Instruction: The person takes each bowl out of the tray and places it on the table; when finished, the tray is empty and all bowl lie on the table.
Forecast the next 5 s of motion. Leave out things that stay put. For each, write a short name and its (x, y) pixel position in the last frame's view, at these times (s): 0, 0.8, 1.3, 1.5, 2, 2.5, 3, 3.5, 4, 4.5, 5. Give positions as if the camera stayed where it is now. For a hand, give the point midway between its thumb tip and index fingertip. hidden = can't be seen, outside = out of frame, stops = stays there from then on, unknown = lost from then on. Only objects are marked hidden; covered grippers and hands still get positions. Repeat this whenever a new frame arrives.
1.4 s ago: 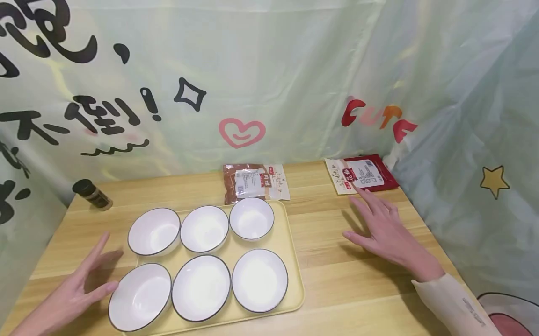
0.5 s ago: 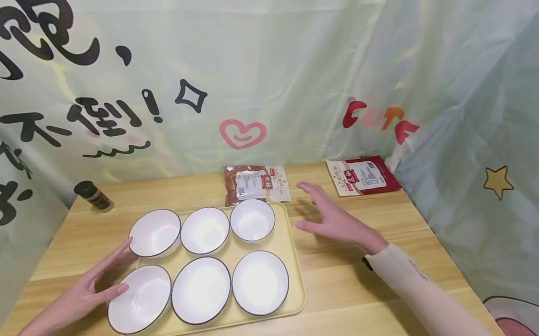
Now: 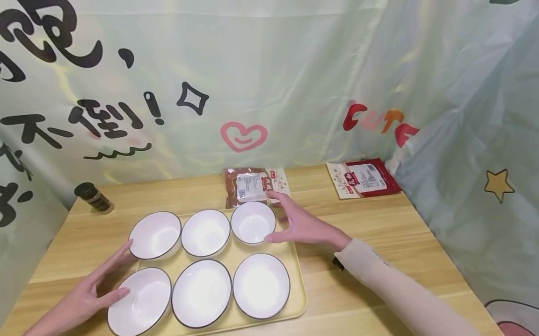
white bowl with dark rim: (253, 223) (252, 223) (254, 223) (258, 221) (281, 210) (303, 205) (309, 208) stops
right hand: (270, 214) (256, 223) (258, 224) (262, 222) (286, 210) (308, 206) (315, 208) (314, 209) (313, 209) (314, 208) (320, 199)

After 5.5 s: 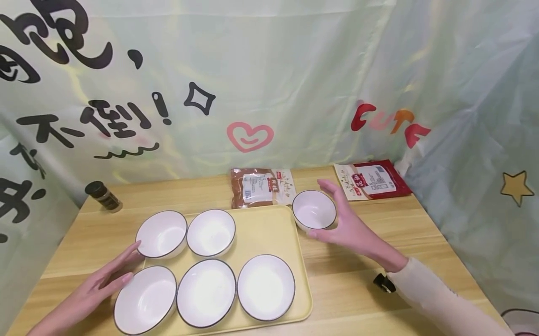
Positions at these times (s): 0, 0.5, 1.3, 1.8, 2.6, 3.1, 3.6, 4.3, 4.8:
white bowl with dark rim: (266, 287) (266, 287) (266, 287) (265, 288) (271, 272) (279, 261) (301, 233) (346, 197) (366, 196)
right hand: (317, 206) (292, 238) (271, 287) (271, 290) (277, 274) (286, 262) (306, 235) (352, 197) (373, 195)

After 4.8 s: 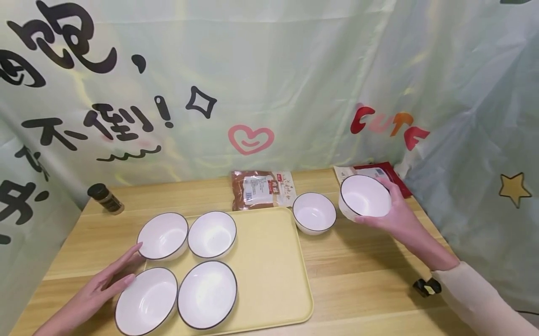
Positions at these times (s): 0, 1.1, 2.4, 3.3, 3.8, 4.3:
white bowl with dark rim: (365, 198) (360, 210) stops
right hand: (372, 196) (368, 209) (369, 187) (305, 182) (256, 193) (220, 217)

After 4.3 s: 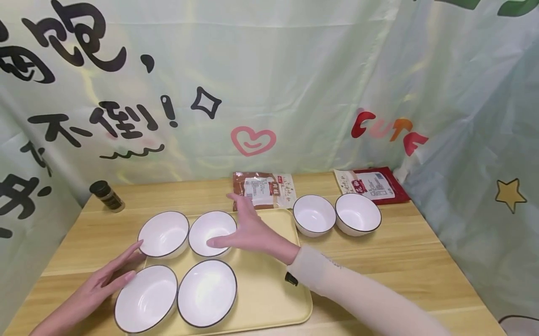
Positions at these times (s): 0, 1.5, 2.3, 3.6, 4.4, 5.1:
white bowl with dark rim: (212, 234) (210, 232) (216, 224) (285, 195) (359, 182) (404, 190)
right hand: (222, 216) (213, 233) (219, 225) (289, 193) (359, 179) (407, 187)

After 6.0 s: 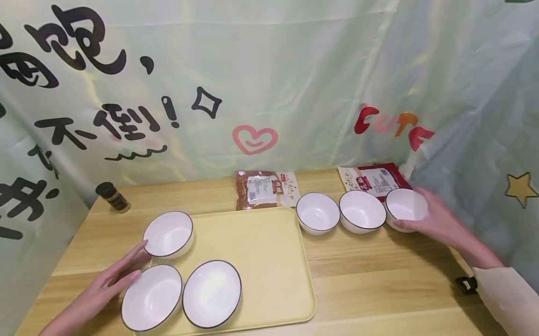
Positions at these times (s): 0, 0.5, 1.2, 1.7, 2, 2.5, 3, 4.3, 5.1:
right hand: (411, 205) (407, 205) (411, 199) (415, 187) (407, 181) (377, 182) (328, 196) (215, 296) (211, 298)

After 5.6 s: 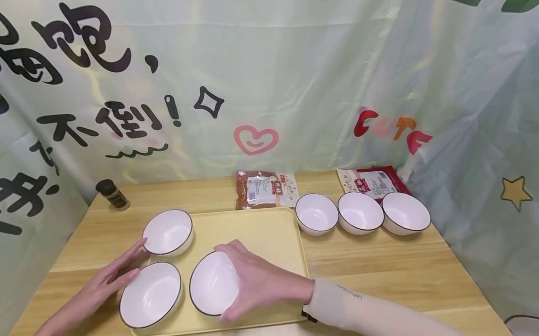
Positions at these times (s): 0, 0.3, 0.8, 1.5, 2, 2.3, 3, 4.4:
white bowl with dark rim: (216, 284) (230, 274) (263, 260) (305, 258) (324, 262) (326, 260) (326, 258) (329, 261)
left hand: (144, 255) (143, 256) (145, 255) (144, 256) (145, 255) (145, 255) (144, 256) (136, 273)
right hand: (220, 286) (235, 277) (267, 260) (308, 259) (327, 264) (331, 262) (334, 259) (267, 219)

